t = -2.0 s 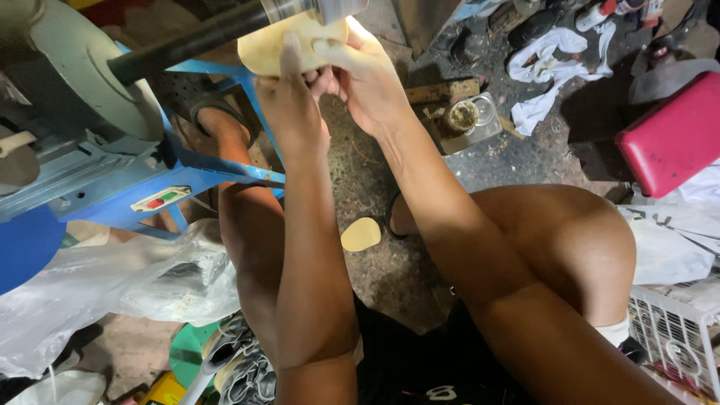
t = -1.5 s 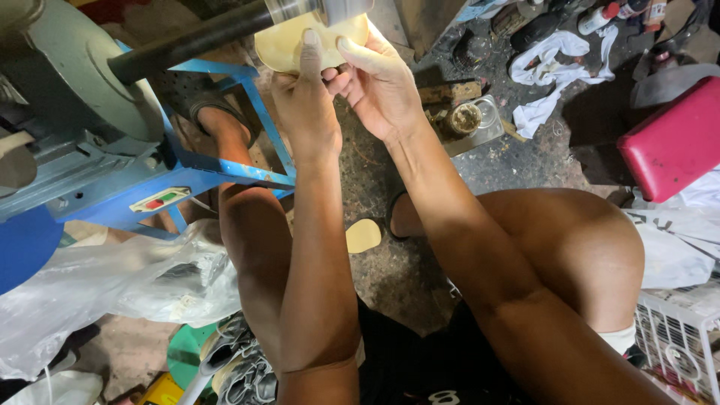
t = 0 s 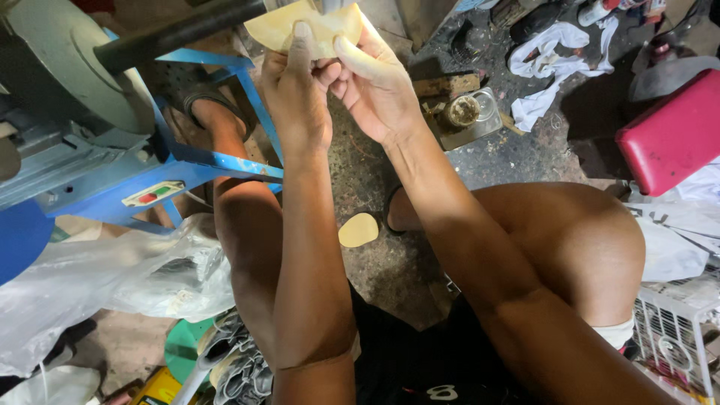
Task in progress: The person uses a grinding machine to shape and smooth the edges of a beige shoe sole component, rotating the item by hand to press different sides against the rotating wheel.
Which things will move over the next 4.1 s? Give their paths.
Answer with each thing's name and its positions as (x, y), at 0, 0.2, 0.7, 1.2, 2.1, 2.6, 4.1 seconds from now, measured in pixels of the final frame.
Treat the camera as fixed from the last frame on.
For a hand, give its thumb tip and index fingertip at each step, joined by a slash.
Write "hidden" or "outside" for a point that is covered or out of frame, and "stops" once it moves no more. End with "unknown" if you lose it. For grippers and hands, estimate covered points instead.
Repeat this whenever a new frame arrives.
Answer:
beige oval shoe sole piece: (305, 29) (307, 32) (304, 26) (310, 41) (346, 85) (320, 54) (332, 45)
left hand: (295, 31)/(316, 34) (305, 42)/(321, 44) (277, 20)/(301, 22) (296, 45)/(317, 42) (318, 83)/(314, 67) (310, 60)/(304, 35) (322, 47)/(317, 25)
right hand: (341, 42)/(326, 20) (344, 48)/(331, 23) (333, 32)/(327, 20) (349, 40)/(328, 20) (354, 89)/(344, 61) (341, 38)/(328, 18) (353, 36)/(335, 11)

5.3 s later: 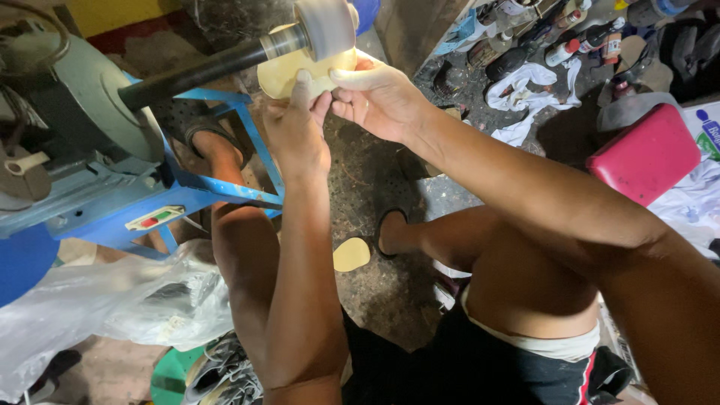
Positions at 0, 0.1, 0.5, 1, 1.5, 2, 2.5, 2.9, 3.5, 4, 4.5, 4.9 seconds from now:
beige oval shoe sole piece: (307, 66) (307, 68) (320, 76) (297, 56) (304, 66) (307, 80) (311, 76) (322, 80) (313, 78) (327, 86) (342, 108) (331, 90)
left hand: (299, 76)/(300, 66) (302, 79)/(301, 67) (313, 88)/(309, 77) (288, 71)/(293, 67) (299, 76)/(307, 73) (306, 90)/(308, 86) (310, 80)/(312, 81) (321, 96)/(319, 86) (300, 79)/(302, 71) (313, 86)/(314, 79) (299, 92)/(311, 95) (311, 90)/(309, 74)
right hand: (338, 72)/(323, 55) (341, 77)/(324, 55) (354, 79)/(340, 63) (323, 71)/(313, 59) (336, 78)/(318, 60) (329, 89)/(312, 69) (334, 79)/(316, 59) (346, 92)/(323, 67) (332, 78)/(315, 61) (343, 90)/(317, 65) (352, 93)/(338, 91) (344, 77)/(330, 61)

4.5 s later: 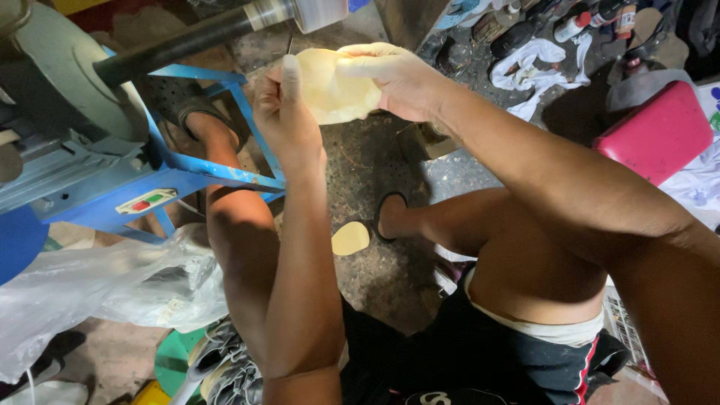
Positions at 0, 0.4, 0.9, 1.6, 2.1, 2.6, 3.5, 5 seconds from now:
beige oval shoe sole piece: (334, 85) (322, 65) (317, 57) (316, 65) (301, 54) (310, 64) (308, 56) (339, 100)
left hand: (288, 68)/(300, 72) (300, 66)/(299, 48) (299, 55)/(302, 41) (288, 71)/(287, 54) (292, 61)/(286, 47) (296, 69)/(292, 53) (304, 58)/(304, 47) (310, 68)/(306, 61)
right hand: (344, 68)/(330, 67) (335, 51)/(320, 33) (332, 44)/(316, 22) (333, 60)/(321, 45) (324, 49)/(309, 30) (336, 68)/(319, 51) (334, 63)/(315, 37) (338, 71)/(325, 81)

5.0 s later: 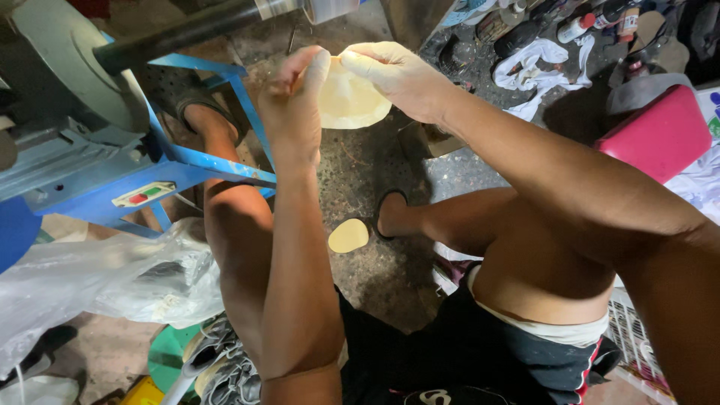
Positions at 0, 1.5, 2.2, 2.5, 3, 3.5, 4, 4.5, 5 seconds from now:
beige oval shoe sole piece: (347, 92) (323, 48) (324, 60) (308, 48) (325, 57) (353, 84) (330, 66) (319, 44) (331, 49)
left hand: (318, 58)/(313, 51) (307, 55)/(300, 42) (305, 61)/(302, 48) (293, 42)/(293, 27) (311, 57)/(302, 42) (320, 56)/(323, 48) (299, 64)/(297, 54) (291, 49)/(288, 45) (304, 59)/(298, 54)
right hand: (348, 62)/(333, 72) (345, 52)/(319, 21) (343, 52)/(316, 30) (329, 35)/(312, 14) (348, 53)/(319, 19) (360, 62)/(348, 72) (342, 66)/(323, 39) (335, 40)/(323, 15) (346, 48)/(328, 28)

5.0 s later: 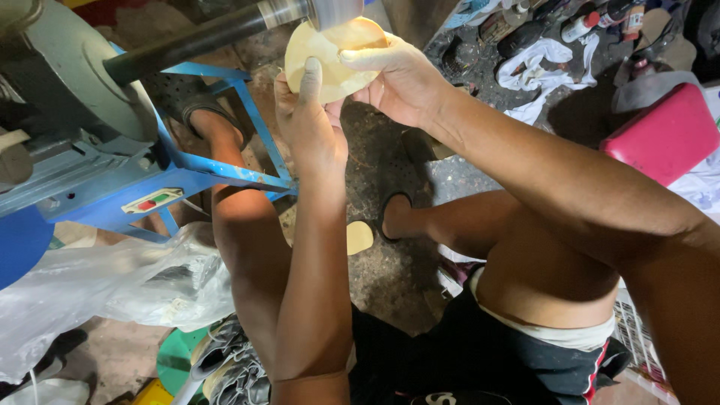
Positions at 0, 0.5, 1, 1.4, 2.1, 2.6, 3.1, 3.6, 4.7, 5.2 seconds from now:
beige oval shoe sole piece: (335, 58) (336, 62) (353, 84) (354, 84) (325, 55) (334, 66) (317, 59) (336, 64) (344, 69) (335, 66)
left hand: (309, 68)/(303, 63) (310, 67)/(306, 60) (329, 70)/(317, 50) (266, 66)/(273, 69) (305, 70)/(307, 63) (302, 73)/(304, 69) (300, 63)/(303, 48) (322, 71)/(320, 56) (331, 74)/(327, 58) (318, 70)/(319, 51)
right hand: (350, 57)/(332, 38) (352, 53)/(328, 37) (361, 82)/(340, 67) (365, 76)/(346, 61) (339, 44)/(328, 31) (357, 59)/(342, 45) (333, 55)/(317, 34) (359, 68)/(331, 31) (349, 55)/(330, 37) (339, 52)/(330, 37)

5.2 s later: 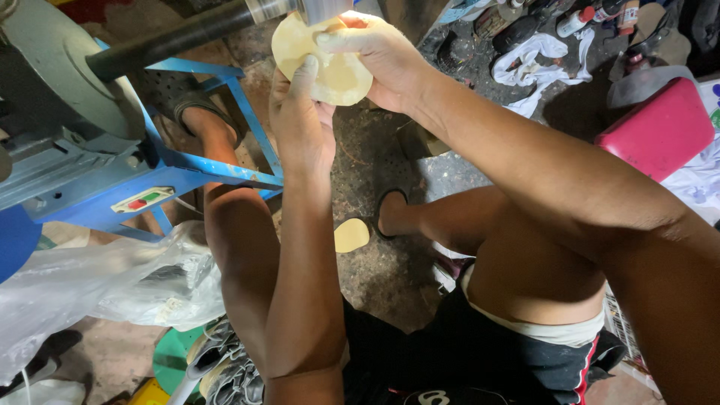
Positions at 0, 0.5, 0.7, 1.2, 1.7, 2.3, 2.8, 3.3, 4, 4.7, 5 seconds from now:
beige oval shoe sole piece: (322, 58) (323, 68) (323, 76) (312, 75) (304, 58) (321, 65) (324, 78) (319, 73) (332, 67) (353, 84) (348, 86)
left hand: (305, 63)/(306, 43) (306, 65)/(309, 50) (306, 62)/(312, 53) (296, 58)/(300, 53) (285, 48)/(292, 38) (303, 55)/(306, 44) (307, 62)/(311, 58) (304, 55)/(307, 46) (318, 56)/(319, 43) (327, 67)/(323, 66) (261, 62)/(281, 66)
right hand: (326, 44)/(316, 29) (338, 42)/(321, 37) (338, 39)/(330, 51) (337, 54)/(322, 46) (318, 43)/(307, 28) (333, 50)/(313, 22) (344, 37)/(330, 44) (326, 53)/(307, 31) (340, 49)/(318, 26) (357, 75)/(335, 66) (354, 79)/(333, 59)

